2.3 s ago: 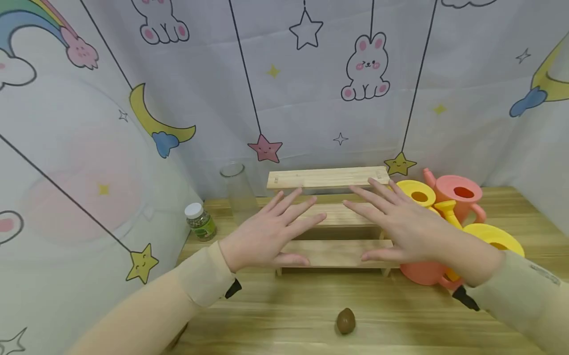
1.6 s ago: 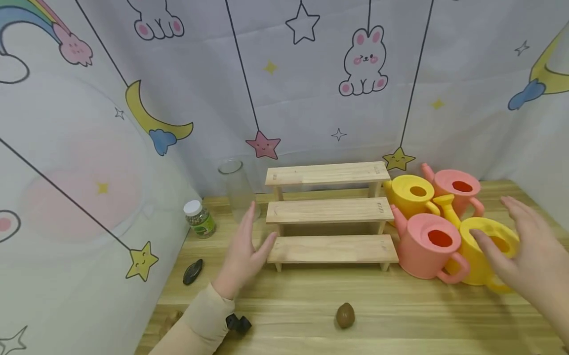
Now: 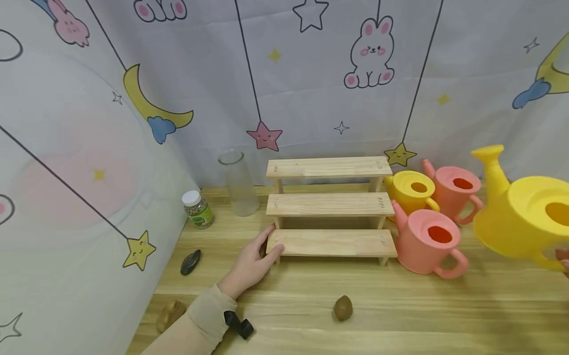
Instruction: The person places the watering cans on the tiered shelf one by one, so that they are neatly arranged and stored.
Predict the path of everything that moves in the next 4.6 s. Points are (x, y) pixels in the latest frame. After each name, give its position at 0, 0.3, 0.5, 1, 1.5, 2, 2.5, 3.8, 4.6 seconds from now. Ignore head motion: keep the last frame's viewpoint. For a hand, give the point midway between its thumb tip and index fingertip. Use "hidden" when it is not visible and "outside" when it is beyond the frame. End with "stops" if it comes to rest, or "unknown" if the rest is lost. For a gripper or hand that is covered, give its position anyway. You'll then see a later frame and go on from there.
yellow watering can: hidden hidden (410, 151) (323, 141) (297, 143) stops

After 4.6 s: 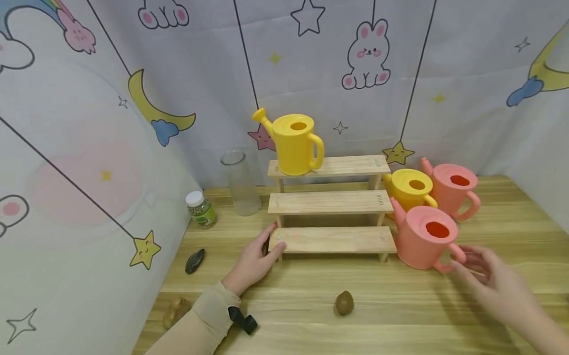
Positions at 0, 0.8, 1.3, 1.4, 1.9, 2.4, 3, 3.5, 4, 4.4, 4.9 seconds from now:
pink watering can: (426, 238) (436, 234) (444, 201) (441, 191) (397, 150) (369, 135) (357, 139) stops
right hand: (450, 255) (458, 258) (467, 232) (464, 222) (419, 173) (391, 150) (379, 148) (379, 145) (415, 144) (462, 166) (476, 191)

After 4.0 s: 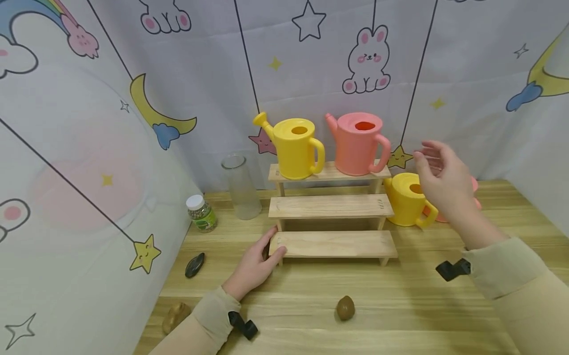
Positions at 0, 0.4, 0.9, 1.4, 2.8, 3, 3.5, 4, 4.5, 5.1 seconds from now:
pink watering can: (454, 193) (454, 193) (454, 193) (454, 193) (405, 159) (350, 176) (287, 194) stops
right hand: (416, 148) (462, 170) (476, 195) (473, 206) (430, 197) (376, 207) (314, 210) (312, 204) (311, 204) (321, 201)

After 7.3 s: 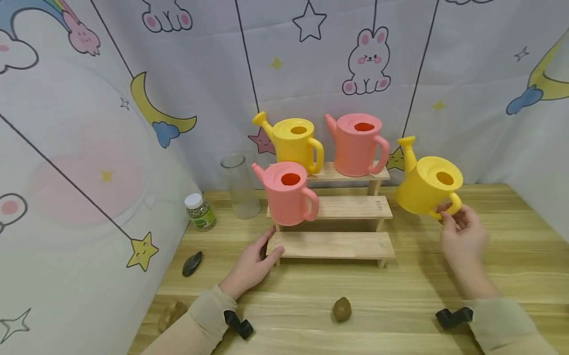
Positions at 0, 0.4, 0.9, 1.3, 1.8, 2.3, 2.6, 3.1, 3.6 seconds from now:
yellow watering can: (429, 185) (472, 157) (420, 171) (380, 186) (368, 191) (365, 193) stops
right hand: (441, 207) (479, 188) (445, 202) (401, 213) (388, 214) (385, 214) (383, 211) stops

